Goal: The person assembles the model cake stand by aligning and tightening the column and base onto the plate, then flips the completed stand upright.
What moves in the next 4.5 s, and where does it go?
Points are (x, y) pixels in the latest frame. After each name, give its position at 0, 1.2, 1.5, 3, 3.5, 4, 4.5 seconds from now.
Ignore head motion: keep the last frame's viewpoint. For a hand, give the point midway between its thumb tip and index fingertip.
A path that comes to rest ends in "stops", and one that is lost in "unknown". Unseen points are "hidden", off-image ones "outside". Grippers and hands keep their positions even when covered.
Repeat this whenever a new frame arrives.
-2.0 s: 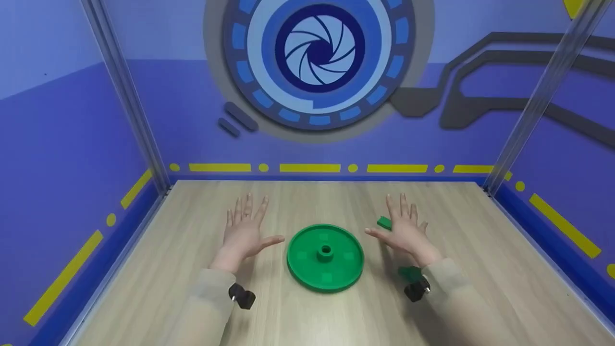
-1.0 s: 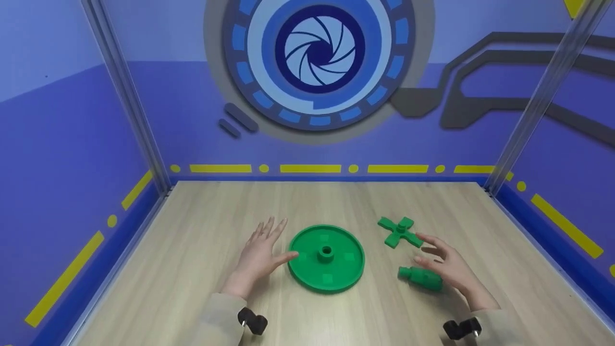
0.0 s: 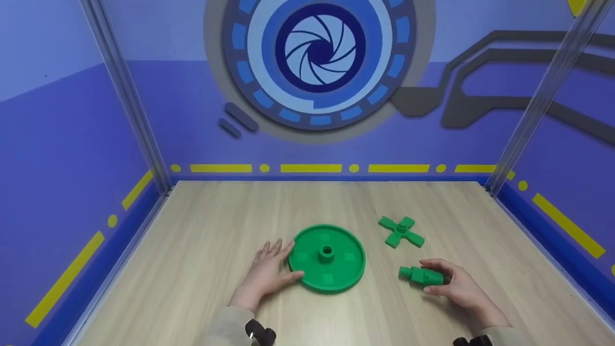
green cylindrical column: (422, 276) (418, 268) (409, 262) (356, 237) (334, 233) (329, 237) (328, 240)
right hand: (423, 276) (421, 271) (414, 263) (362, 233) (340, 231) (334, 235) (333, 238)

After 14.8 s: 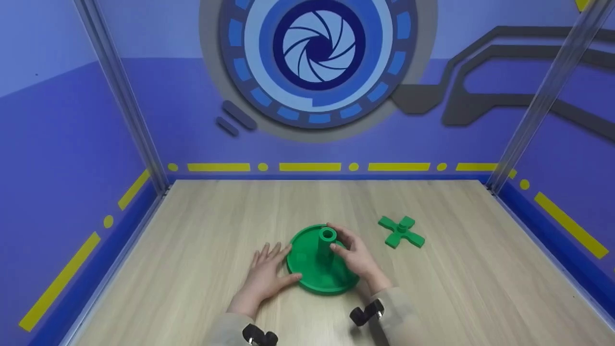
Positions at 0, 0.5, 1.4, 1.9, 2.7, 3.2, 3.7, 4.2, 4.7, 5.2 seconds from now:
right hand: (331, 237) (331, 238) (332, 239) (332, 238) (358, 230) (400, 222) (417, 229) (415, 239) (414, 240) (416, 235)

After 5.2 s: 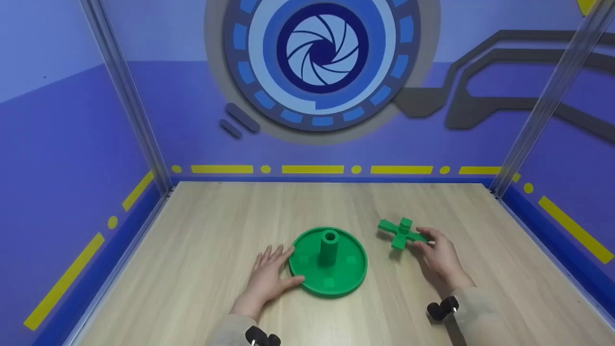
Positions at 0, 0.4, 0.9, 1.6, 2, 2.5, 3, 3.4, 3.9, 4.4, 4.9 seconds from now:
green cross-shaped base: (403, 233) (396, 228) (394, 232) (381, 227) (359, 223) (338, 224) (331, 229) stops
right hand: (419, 238) (415, 236) (416, 233) (402, 227) (381, 221) (360, 223) (354, 228) (352, 230) (352, 235) (351, 242) (346, 248)

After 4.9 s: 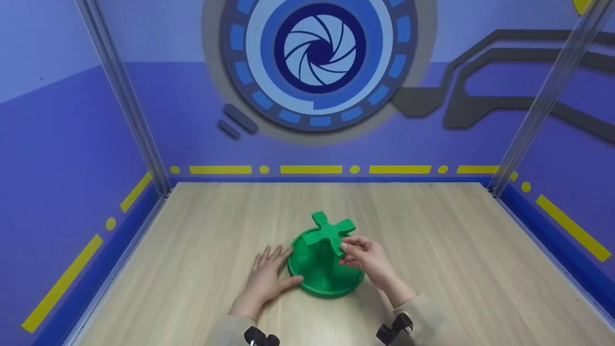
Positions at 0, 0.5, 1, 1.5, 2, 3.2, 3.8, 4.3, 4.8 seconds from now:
right hand: (344, 247) (345, 249) (357, 232) (353, 231) (352, 238) (341, 249) (359, 227) (352, 224) (354, 231)

